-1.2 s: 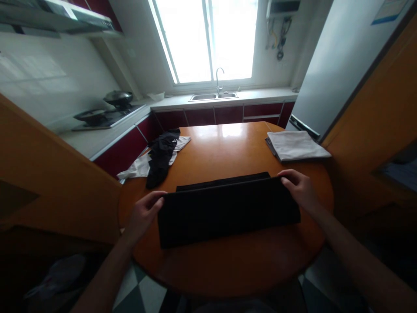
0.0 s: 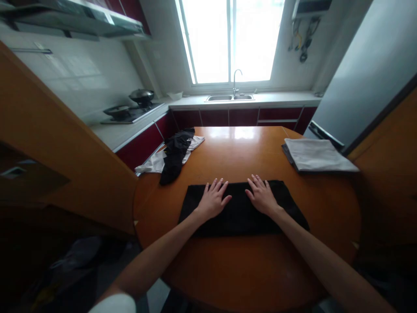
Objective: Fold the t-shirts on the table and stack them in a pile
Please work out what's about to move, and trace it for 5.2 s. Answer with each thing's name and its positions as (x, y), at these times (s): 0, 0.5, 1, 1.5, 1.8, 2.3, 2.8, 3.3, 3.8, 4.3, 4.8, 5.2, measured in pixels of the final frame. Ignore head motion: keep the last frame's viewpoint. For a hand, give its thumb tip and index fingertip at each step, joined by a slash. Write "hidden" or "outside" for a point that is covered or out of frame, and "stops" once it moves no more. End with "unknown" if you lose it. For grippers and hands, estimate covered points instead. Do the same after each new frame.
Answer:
black t-shirt with large white logo: (240, 209) (240, 209) (240, 209) (240, 209) (240, 209) (240, 209) (239, 207) (239, 208) (218, 207) (223, 208) (208, 211) (209, 209)
left hand: (228, 195)/(227, 183) (229, 197)/(228, 184) (238, 205)/(237, 188) (237, 208)/(237, 192) (234, 203)/(234, 189) (233, 203)/(234, 189) (235, 204)/(236, 191) (238, 202)/(242, 192) (229, 192)/(233, 187) (226, 194)/(225, 179) (192, 203)/(191, 192) (189, 204)/(190, 194)
right hand: (248, 189)/(248, 179) (260, 186)/(264, 177) (252, 194)/(253, 180) (247, 201)/(247, 188) (247, 201)/(248, 188) (280, 187)/(281, 181) (287, 200)/(288, 200) (279, 197)/(276, 185) (227, 214)/(224, 202) (248, 229)/(246, 207) (243, 235)/(224, 220) (244, 236)/(224, 225)

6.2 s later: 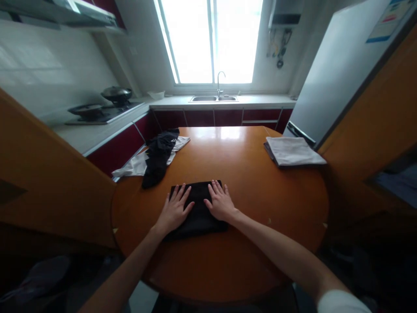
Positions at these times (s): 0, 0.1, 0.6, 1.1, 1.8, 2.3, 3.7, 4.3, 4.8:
black t-shirt with large white logo: (199, 209) (199, 209) (199, 209) (199, 209) (199, 209) (195, 209) (280, 183) (292, 142) (290, 146)
left hand: (193, 202)/(191, 187) (194, 203)/(192, 188) (195, 203)/(193, 188) (192, 200)/(190, 187) (178, 202)/(174, 201) (178, 200)/(171, 196) (264, 169)/(261, 162) (278, 138)/(274, 132) (279, 143)/(276, 137)
right hand: (204, 200)/(209, 184) (206, 199)/(212, 183) (203, 210)/(203, 194) (211, 210)/(209, 195) (223, 201)/(223, 196) (220, 213)/(221, 200) (309, 190)/(302, 180) (315, 141)/(311, 138) (308, 150)/(304, 148)

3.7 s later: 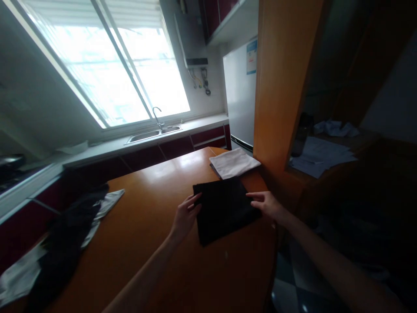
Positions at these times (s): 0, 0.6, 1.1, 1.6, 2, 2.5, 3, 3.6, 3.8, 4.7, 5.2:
black t-shirt with large white logo: (225, 209) (230, 158) (232, 161) (232, 162) (235, 164) stops
black t-shirt with LIFE print: (68, 237) (68, 237) (68, 237) (68, 237) (68, 237) (68, 237) (68, 237) (68, 237) (68, 237) (77, 233) (70, 231)
left hand: (202, 203)/(201, 193) (217, 159)/(213, 154) (222, 162)/(218, 157) (221, 162)/(218, 156) (223, 162)/(224, 157) (211, 165)/(211, 157) (175, 211)/(176, 203) (167, 232)/(163, 221) (168, 233)/(163, 222) (83, 260)/(59, 261) (80, 212)/(77, 205)
right hand: (250, 203)/(244, 194) (246, 151)/(243, 149) (247, 158)/(244, 158) (245, 156)/(246, 155) (220, 171)/(222, 165) (240, 161)/(243, 158) (203, 192)/(204, 185) (187, 222)/(188, 211) (188, 222)/(188, 212) (188, 222)/(190, 211) (186, 218)/(187, 210)

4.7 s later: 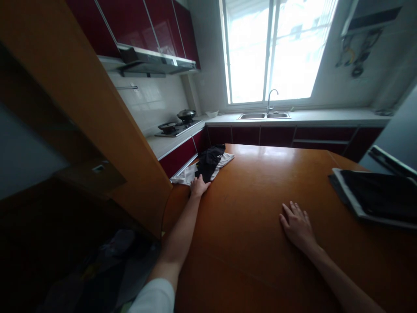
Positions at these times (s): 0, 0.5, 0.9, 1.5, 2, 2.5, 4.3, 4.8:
black t-shirt with LIFE print: (208, 164) (211, 163) (254, 195) (261, 197) (290, 212) (287, 211) (283, 235) (264, 160)
crumpled white t-shirt: (186, 176) (186, 176) (186, 176) (186, 176) (203, 174) (201, 169) (200, 180) (200, 180)
left hand: (210, 183)/(202, 175) (223, 156)/(222, 151) (260, 204)/(264, 200) (212, 181)/(214, 178) (225, 175)/(228, 173) (204, 158)/(201, 155) (227, 229)/(235, 226) (233, 126)/(232, 125)
right hand: (282, 215)/(284, 205) (283, 210)/(283, 202) (316, 206)/(310, 199) (282, 227)/(278, 218) (327, 232)/(329, 238) (328, 233)/(327, 237) (386, 275)/(370, 269) (337, 121)/(331, 119)

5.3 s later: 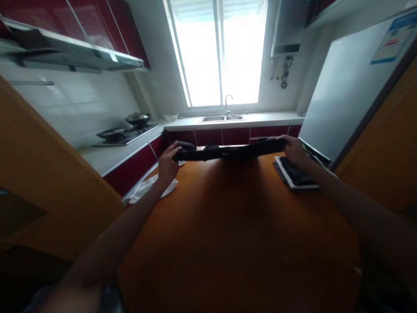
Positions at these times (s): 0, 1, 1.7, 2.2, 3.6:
black t-shirt with LIFE print: (228, 150) (231, 205) (233, 204) (233, 208) (234, 211)
left hand: (177, 158)/(183, 149) (195, 216)/(199, 212) (203, 254)/(210, 253) (184, 226)/(185, 211) (222, 300)/(230, 288)
right hand: (280, 145)/(272, 142) (301, 214)/(298, 211) (270, 256)/(268, 263) (289, 224)/(286, 212) (261, 301)/(257, 298)

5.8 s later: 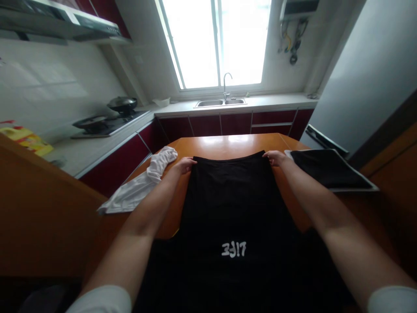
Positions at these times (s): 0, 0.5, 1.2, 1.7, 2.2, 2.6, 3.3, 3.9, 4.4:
left hand: (201, 161)/(198, 160) (202, 156)/(197, 156) (214, 164)/(211, 158) (229, 173)/(226, 163) (213, 165)/(209, 160) (220, 168)/(217, 160) (233, 224)/(234, 204) (236, 262)/(237, 233) (235, 267)/(235, 235)
right hand: (260, 150)/(262, 151) (261, 152)/(267, 149) (250, 159)/(254, 153) (239, 166)/(242, 158) (253, 161)/(257, 155) (245, 163)/(248, 154) (245, 223)/(242, 202) (250, 260)/(246, 232) (252, 258)/(248, 233)

